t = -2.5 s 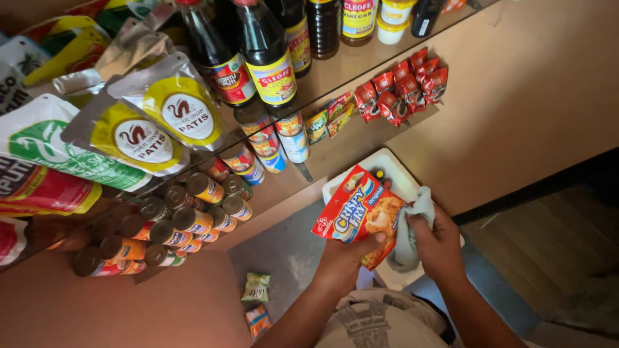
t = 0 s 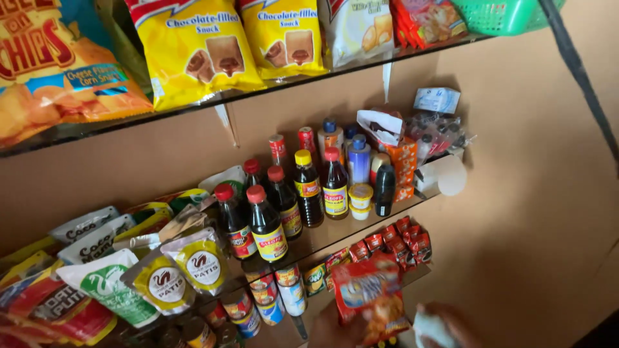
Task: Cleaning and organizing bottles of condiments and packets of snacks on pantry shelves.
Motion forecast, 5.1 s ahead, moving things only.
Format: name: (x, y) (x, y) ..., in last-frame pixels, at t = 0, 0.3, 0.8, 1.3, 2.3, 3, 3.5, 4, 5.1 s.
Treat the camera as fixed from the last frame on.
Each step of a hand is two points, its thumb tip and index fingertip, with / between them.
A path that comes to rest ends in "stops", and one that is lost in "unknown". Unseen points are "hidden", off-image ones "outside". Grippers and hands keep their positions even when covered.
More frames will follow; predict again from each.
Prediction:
red Crispy Fry packet: hidden (385, 226) (468, 21) outside outside outside outside outside outside
light blue cleaning cloth: hidden (404, 302) (461, 107) (462, 50) (457, 55) (458, 77) (455, 73) (454, 83) (453, 88)

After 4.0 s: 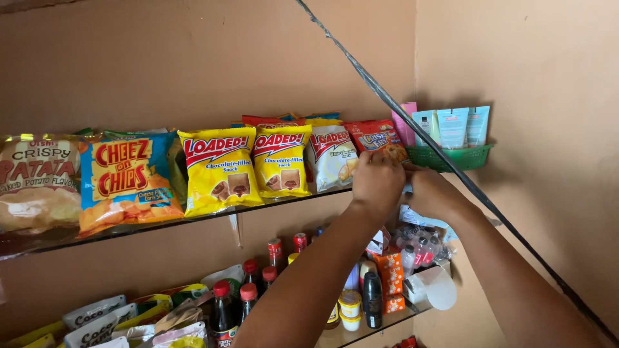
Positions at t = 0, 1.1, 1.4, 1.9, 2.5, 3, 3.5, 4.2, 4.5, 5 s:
left hand: (391, 176)/(389, 173) (392, 188)/(385, 171) (392, 185)/(386, 171) (392, 187)/(386, 173) (388, 187)/(383, 171) stops

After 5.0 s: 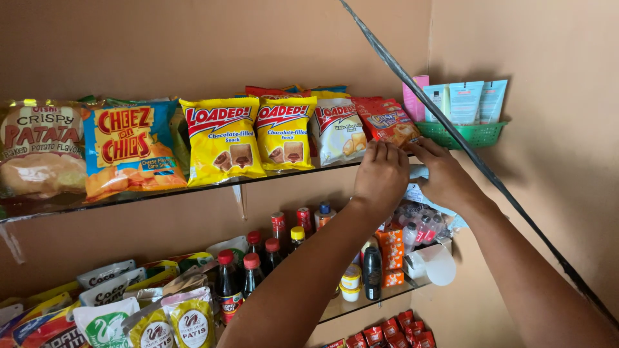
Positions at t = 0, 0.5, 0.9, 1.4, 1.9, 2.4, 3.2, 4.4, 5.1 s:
red Crispy Fry packet: (387, 121) (385, 122) (398, 130) (398, 130) hidden hidden hidden hidden hidden
light blue cleaning cloth: (422, 191) (424, 190) (426, 204) outside outside outside outside outside outside
left hand: (397, 169)/(395, 147) (397, 167)/(392, 147) (401, 170)/(398, 148) outside/(392, 328) unknown
right hand: (414, 181)/(405, 147) (423, 179)/(414, 147) (428, 206)/(429, 180) outside unknown

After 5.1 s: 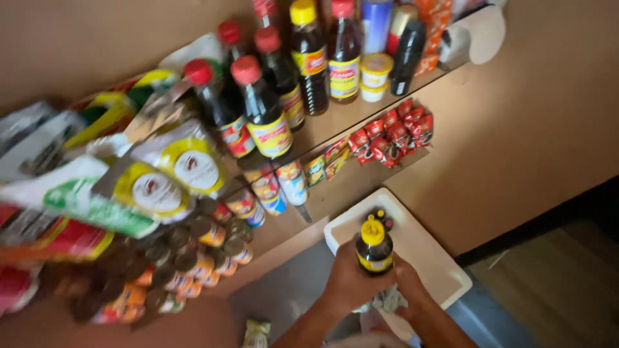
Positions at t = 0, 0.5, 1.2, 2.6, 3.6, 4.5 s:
light blue cleaning cloth: (385, 300) (395, 226) (369, 228) (362, 217) (369, 238) (387, 218)
yellow-capped dark sauce bottle: (374, 251) (380, 258) (360, 276) (350, 263) (361, 292) (371, 246)
left hand: (400, 276)/(384, 247) (397, 279)/(378, 251) (372, 319)/(363, 257) (367, 302)/(354, 284) (362, 327)/(371, 315) (372, 324)/(356, 274)
right hand: (382, 256)/(368, 259) (425, 226)/(411, 220) (369, 215)/(374, 209) (363, 216)/(354, 204) (390, 227)/(371, 242) (388, 227)/(367, 196)

